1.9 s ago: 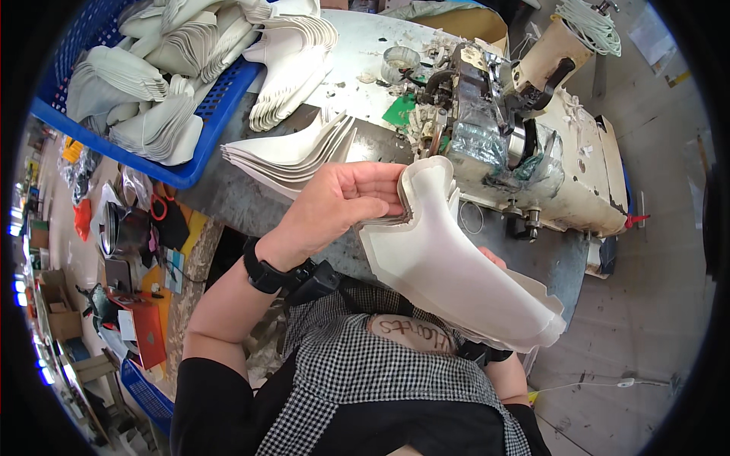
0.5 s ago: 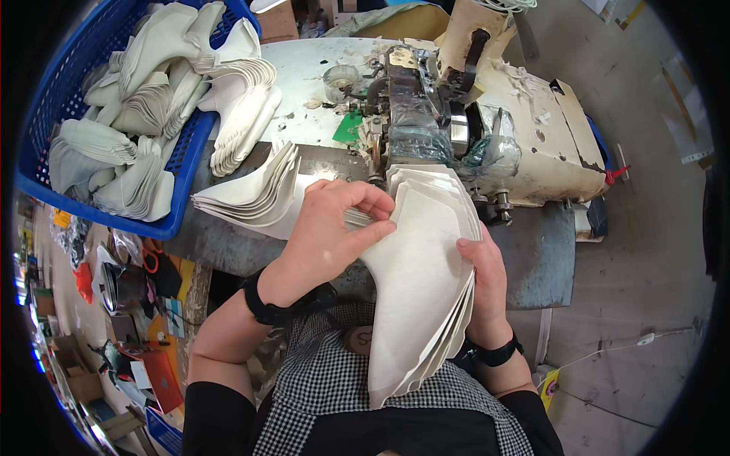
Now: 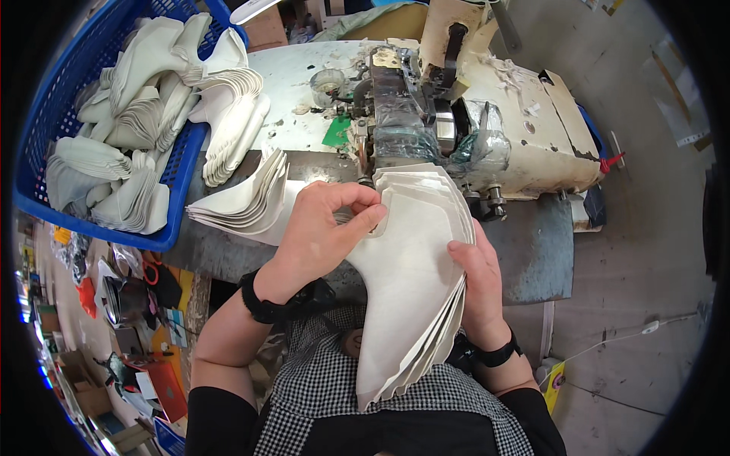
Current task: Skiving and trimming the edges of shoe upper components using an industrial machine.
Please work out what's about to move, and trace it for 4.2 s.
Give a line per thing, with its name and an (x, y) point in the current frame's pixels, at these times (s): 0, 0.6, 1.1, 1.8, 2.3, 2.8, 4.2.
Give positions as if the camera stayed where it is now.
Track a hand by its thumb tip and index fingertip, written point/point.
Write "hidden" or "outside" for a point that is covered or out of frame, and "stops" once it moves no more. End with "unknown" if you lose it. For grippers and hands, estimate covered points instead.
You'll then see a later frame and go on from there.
stack of white shoe uppers: (413, 268) (555, 279) (548, 245) (551, 243) (551, 248) (556, 246) (571, 214)
left hand: (381, 214)/(376, 208) (286, 209)/(290, 190) (265, 223)/(271, 212) (258, 224)/(265, 214) unknown
right hand: (452, 246)/(440, 215) (580, 291)/(588, 273) (568, 246)/(572, 238) (596, 245)/(603, 239) (597, 256)/(598, 252) (581, 256)/(583, 252) (350, 254)/(344, 234)

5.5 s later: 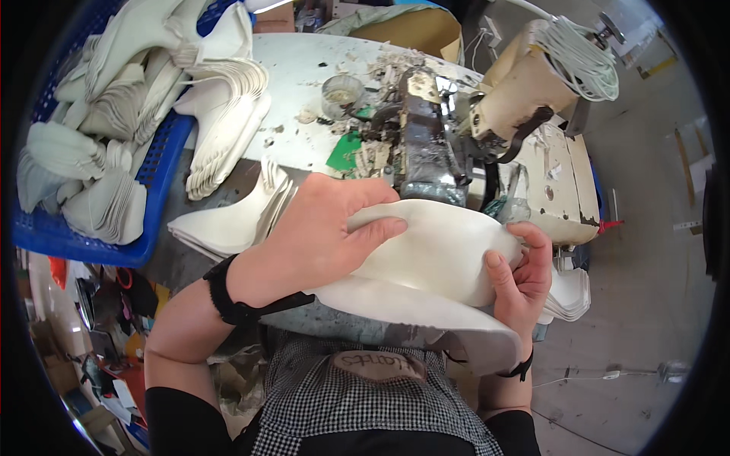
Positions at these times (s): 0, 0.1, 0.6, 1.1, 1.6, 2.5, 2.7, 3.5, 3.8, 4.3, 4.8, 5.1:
single white shoe upper: (428, 268) (433, 261) (425, 236) (446, 228) (523, 235) (453, 288) (449, 288) (416, 315) (427, 315) (422, 306) (420, 300) (438, 262)
left hand: (400, 231)/(387, 213) (412, 217)/(398, 202) (399, 185)/(375, 182) (417, 191)/(392, 188) (454, 220)/(441, 193) (398, 266)/(412, 248) (391, 285)/(410, 236) (399, 295)/(406, 283) (422, 294)/(431, 282) (421, 284)/(430, 273) (430, 269)/(429, 257) (410, 218)/(402, 202)
right hand: (494, 251)/(501, 234) (492, 244)/(497, 227) (468, 225)/(465, 207) (489, 219)/(483, 204) (557, 242)/(569, 213) (449, 379)/(427, 365) (446, 378)/(423, 365) (543, 282)/(559, 237) (622, 95)/(628, 74) (580, 78)/(589, 57) (475, 286)/(484, 239) (485, 257)/(490, 232)

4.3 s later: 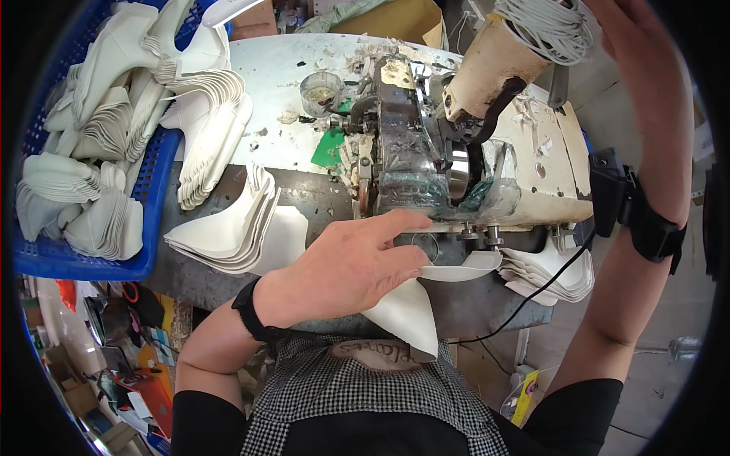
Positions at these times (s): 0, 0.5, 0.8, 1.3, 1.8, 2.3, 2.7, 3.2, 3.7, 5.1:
single white shoe upper: (411, 296) (405, 291) (424, 250) (436, 225) (477, 217) (464, 290) (411, 316) (400, 309) (389, 307) (399, 293)
left hand: (409, 274)/(417, 263) (412, 258)/(411, 247) (391, 208)/(382, 193) (382, 172)/(360, 174) (415, 186)/(397, 183) (426, 205)/(433, 203) (342, 199)/(312, 213) (322, 237)/(331, 227) (317, 269)/(333, 243) (339, 268)/(358, 247)
right hand: (559, 47)/(567, 25) (462, 273)/(469, 224) (473, 242)/(477, 216) (472, 218)/(460, 191) (509, 206)/(496, 189) (507, 360)/(485, 354) (388, 384)/(352, 350) (371, 371)/(376, 363) (372, 370)/(378, 368) (372, 360)/(368, 351)

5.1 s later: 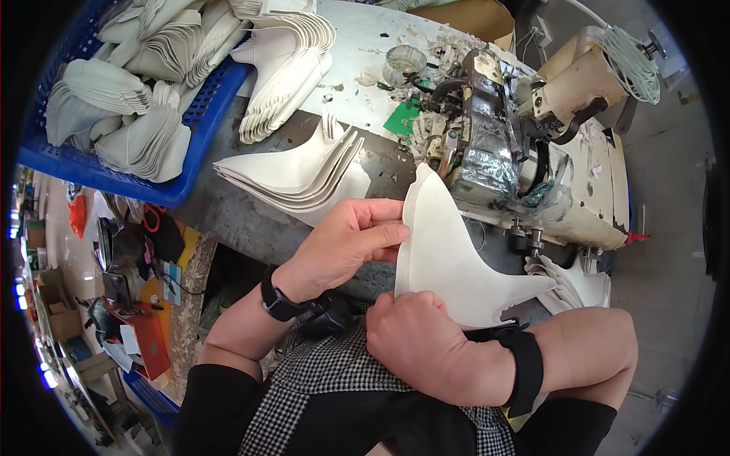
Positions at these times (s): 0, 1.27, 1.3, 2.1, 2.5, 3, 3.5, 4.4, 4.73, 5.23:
single white shoe upper: (454, 268) (426, 200) (424, 200) (468, 257) (472, 221) (473, 210) (488, 207) (481, 227) (420, 182) (424, 176)
left hand: (406, 229)/(425, 214) (408, 247)/(390, 201) (416, 253)/(392, 190) (462, 221)/(456, 207) (475, 169)/(458, 163) (477, 151)/(460, 147) (469, 160)/(448, 150) (414, 229)/(429, 232) (360, 222)/(374, 166) (374, 255)/(379, 151)
right hand: (407, 332)/(405, 322) (431, 309)/(468, 242) (437, 292)/(461, 240) (510, 238)/(515, 232) (519, 228)/(511, 202) (531, 213)/(516, 183) (551, 216)/(537, 189) (495, 404)/(482, 390) (421, 354)/(410, 341) (420, 345)/(414, 327)

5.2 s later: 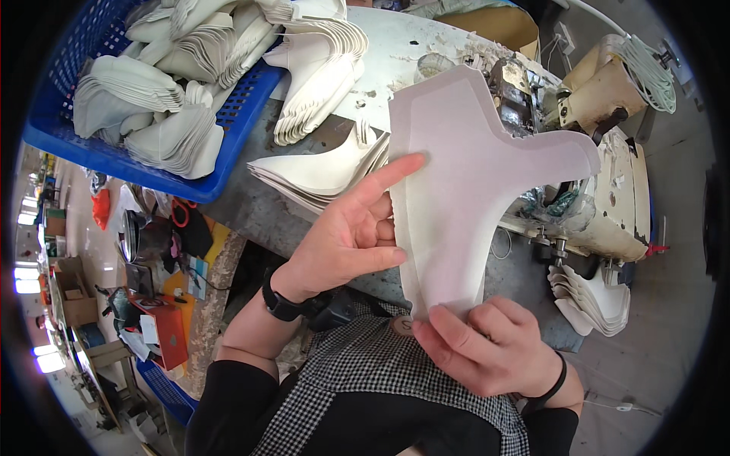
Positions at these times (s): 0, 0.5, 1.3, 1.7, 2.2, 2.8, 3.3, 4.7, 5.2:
single white shoe upper: (456, 182) (459, 206) (467, 209) (501, 210) (519, 237) (524, 210) (550, 217) (468, 263) (487, 313)
left hand: (407, 256)/(414, 156) (407, 271)/(422, 173) (414, 296)/(421, 185) (431, 254)/(462, 205) (508, 188)/(503, 173) (505, 169)/(521, 163) (499, 179)/(509, 171) (444, 216)/(470, 164) (444, 256)/(465, 235)

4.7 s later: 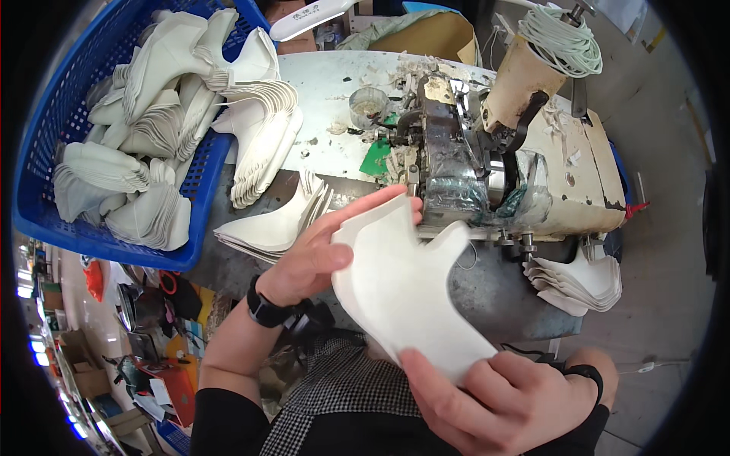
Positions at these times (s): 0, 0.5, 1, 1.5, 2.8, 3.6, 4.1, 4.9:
single white shoe upper: (405, 291) (448, 329) (442, 300) (448, 288) (448, 234) (506, 245) (475, 290) (435, 246)
left hand: (362, 258)/(402, 193) (392, 286)/(406, 263) (407, 270)/(422, 260) (460, 252)/(462, 242) (437, 173)/(422, 182) (466, 225)/(459, 216) (443, 261)/(466, 254) (438, 195)/(434, 187)
right hand: (452, 387)/(429, 374) (573, 320)/(591, 313) (580, 291)/(572, 283) (498, 310)/(496, 285) (486, 224)/(480, 204) (547, 236)/(548, 209) (453, 339)/(447, 336) (459, 270)/(448, 242)

